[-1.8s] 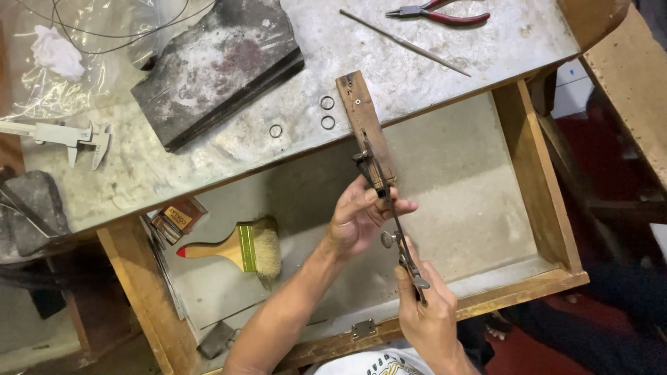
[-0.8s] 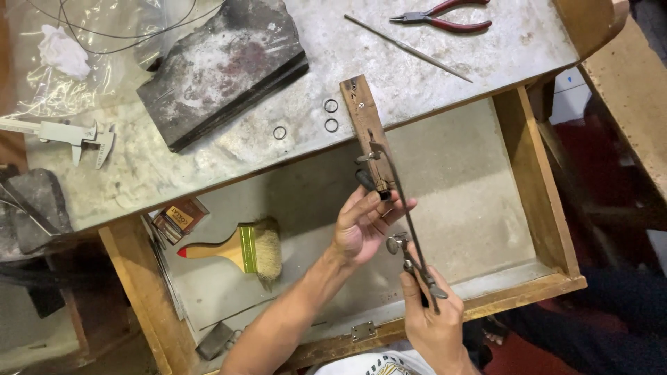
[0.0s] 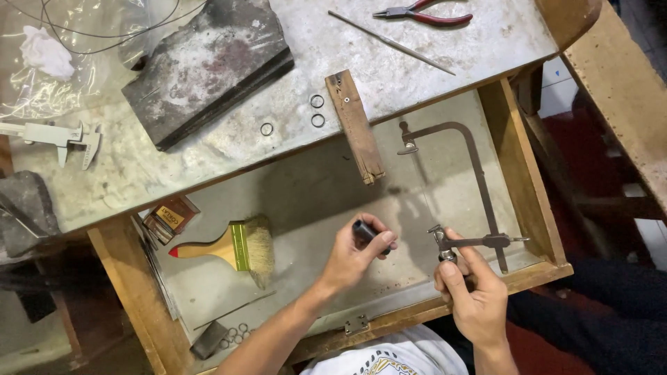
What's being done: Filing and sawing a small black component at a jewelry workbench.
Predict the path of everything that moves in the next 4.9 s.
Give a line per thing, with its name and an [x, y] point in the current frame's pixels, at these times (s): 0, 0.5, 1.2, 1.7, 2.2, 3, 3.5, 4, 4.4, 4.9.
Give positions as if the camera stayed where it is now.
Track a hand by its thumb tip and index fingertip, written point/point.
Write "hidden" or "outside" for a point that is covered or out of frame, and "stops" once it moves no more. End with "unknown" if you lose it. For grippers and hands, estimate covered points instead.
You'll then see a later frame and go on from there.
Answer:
jeweler's saw with black handle: [488, 208] [471, 201] [475, 213] [461, 203] [504, 205] [501, 211] [480, 212] stops
black wire coil: [371, 237] [380, 244] [388, 249] [390, 250] [372, 236] [389, 258] [373, 251] [365, 248] [366, 249] [347, 235]
small black wire ring: hidden hidden hidden hidden [401, 224] [438, 255] stops
left hand: [392, 235]/[385, 232] [417, 244]/[417, 232] [413, 243]/[410, 246] [414, 245]/[408, 250] [391, 220]/[396, 229] [409, 262]/[407, 255] [389, 266]/[386, 247] [384, 264]/[380, 247] [384, 263]/[381, 249] [364, 247]/[359, 226]
right hand: [446, 264]/[449, 232] [438, 271]/[431, 239] [424, 277]/[425, 243] [436, 275]/[435, 237] [484, 264]/[494, 246] [489, 262]/[498, 251] [465, 204]/[466, 187] [313, 131]/[320, 135] [331, 92]/[331, 110] [428, 255]/[430, 255]

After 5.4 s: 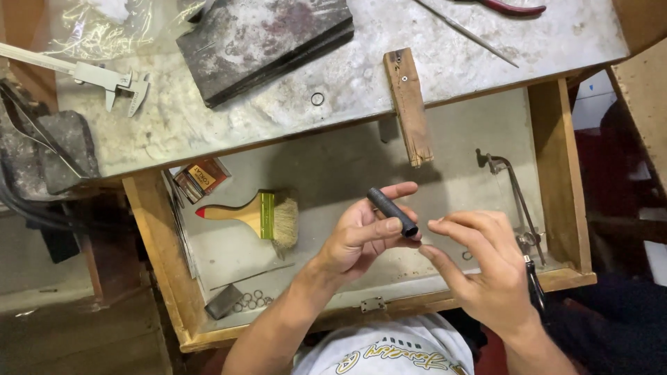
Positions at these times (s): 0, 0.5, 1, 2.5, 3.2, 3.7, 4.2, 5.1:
black wire coil: [392, 211] [392, 214] [399, 224] [416, 249] [408, 245] [408, 244] [407, 241] [403, 242]
left hand: [399, 225]/[414, 188] [411, 237]/[407, 194] [403, 242]/[398, 205] [417, 250]/[423, 245] [397, 256]/[398, 234] [393, 254]/[394, 234] [385, 253]/[386, 231] [404, 258]/[403, 232]
right hand: [425, 247]/[433, 225] [417, 241]/[430, 225] [419, 241]/[432, 222] [423, 258]/[430, 239] [435, 259]/[445, 239] [436, 259]/[447, 237] [443, 253]/[455, 234] [424, 259]/[431, 234]

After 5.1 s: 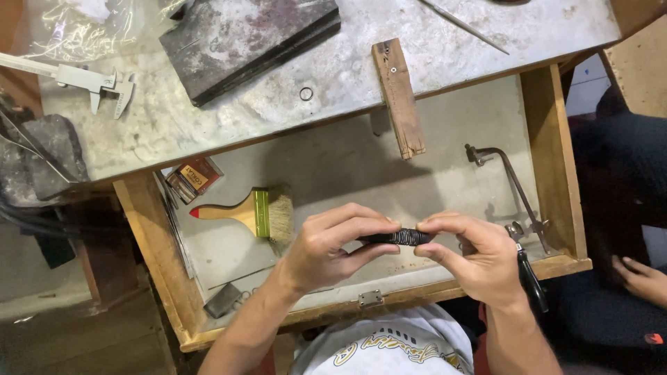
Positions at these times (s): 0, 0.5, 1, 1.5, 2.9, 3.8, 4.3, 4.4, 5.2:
black wire coil: [396, 237] [395, 236] [401, 245] [402, 243] [408, 243] [413, 241] [416, 239] stops
left hand: [397, 254]/[395, 227] [387, 250]/[384, 216] [397, 258]/[395, 244] [402, 249]/[404, 232] [395, 250]/[398, 238] [384, 250]/[386, 233] [369, 248]/[372, 231] [368, 248]/[371, 231] [403, 259]/[407, 229]
right hand: [419, 253]/[424, 228] [413, 255]/[417, 219] [406, 260]/[405, 230] [403, 252]/[406, 228] [425, 254]/[430, 234] [423, 248]/[428, 230] [445, 245]/[448, 228] [445, 245]/[446, 228] [410, 255]/[412, 231]

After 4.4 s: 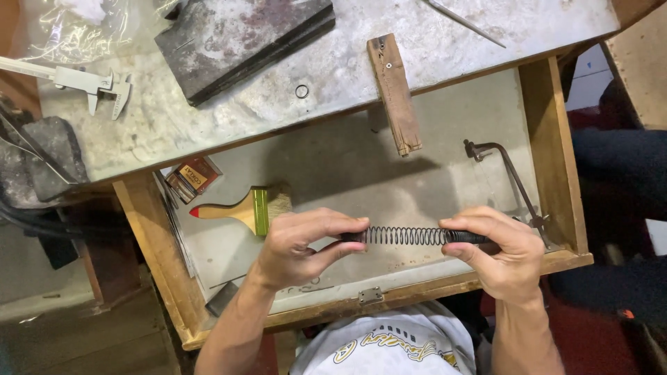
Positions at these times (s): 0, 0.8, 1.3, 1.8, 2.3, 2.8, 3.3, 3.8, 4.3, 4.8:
left hand: [364, 245]/[367, 228] [399, 255]/[401, 225] [400, 252]/[405, 235] [388, 251]/[391, 237] [376, 251]/[377, 238] [373, 252]/[372, 238] [370, 255]/[371, 239] [383, 254]/[388, 232] [392, 252]/[393, 229] [400, 255]/[402, 232]
right hand: [442, 241]/[443, 224] [407, 251]/[409, 227] [406, 256]/[409, 231] [417, 253]/[423, 236] [427, 253]/[431, 237] [424, 254]/[429, 237] [422, 254]/[425, 239] [404, 258]/[409, 236] [416, 250]/[418, 220] [412, 257]/[423, 230]

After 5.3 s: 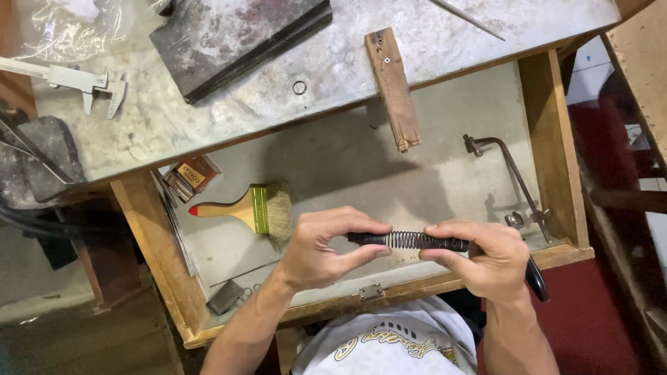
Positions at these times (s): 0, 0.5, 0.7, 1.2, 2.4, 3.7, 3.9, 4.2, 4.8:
black wire coil: [409, 241] [408, 239] [408, 239] [398, 236] [396, 238] [396, 247] stops
left hand: [386, 246]/[388, 229] [376, 246]/[375, 229] [376, 244]/[375, 227] [392, 243]/[393, 224] [409, 247]/[415, 228] [411, 256]/[409, 241] [409, 255]/[408, 240] [410, 258]/[410, 240] [411, 260]/[413, 247]
right hand: [427, 252]/[436, 235] [435, 249]/[446, 233] [433, 249]/[443, 232] [410, 260]/[419, 217] [420, 249]/[424, 230] [427, 259]/[420, 239] [424, 262]/[422, 245] [424, 262]/[425, 246] [416, 263]/[427, 254]

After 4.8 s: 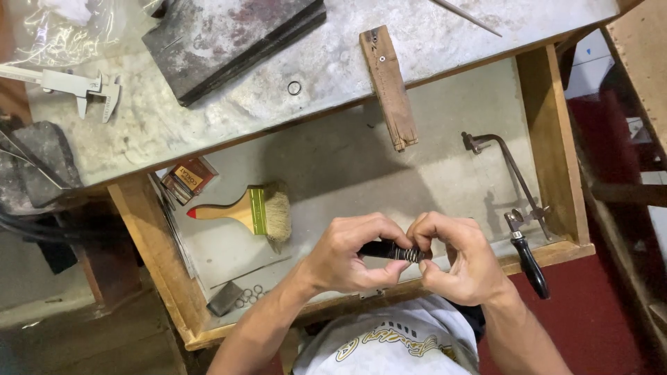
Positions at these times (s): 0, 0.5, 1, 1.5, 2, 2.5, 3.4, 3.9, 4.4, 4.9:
black wire coil: [394, 251] [394, 252] [394, 256] [394, 258] [395, 259] [389, 255] [400, 210] [404, 222] [433, 204] [440, 215]
small black wire ring: [294, 87] [294, 87] [294, 87] [294, 87] [294, 87] [294, 87] [294, 87] [294, 87] [296, 95] [381, 183]
left hand: [408, 261]/[409, 247] [409, 262]/[412, 248] [401, 264]/[411, 254] [399, 267]/[409, 259] [391, 271]/[400, 257] [406, 257]/[412, 250] [404, 204]/[408, 196] [408, 210]/[405, 205] [311, 114]/[298, 94] [381, 196]/[378, 183]
right hand: [413, 264]/[424, 254] [414, 263]/[420, 255] [412, 271]/[418, 262] [410, 271]/[417, 262] [428, 274]/[427, 263] [415, 256]/[416, 248] [398, 238]/[397, 207] [406, 219]/[402, 202] [438, 208]/[426, 189] [434, 218]/[436, 193]

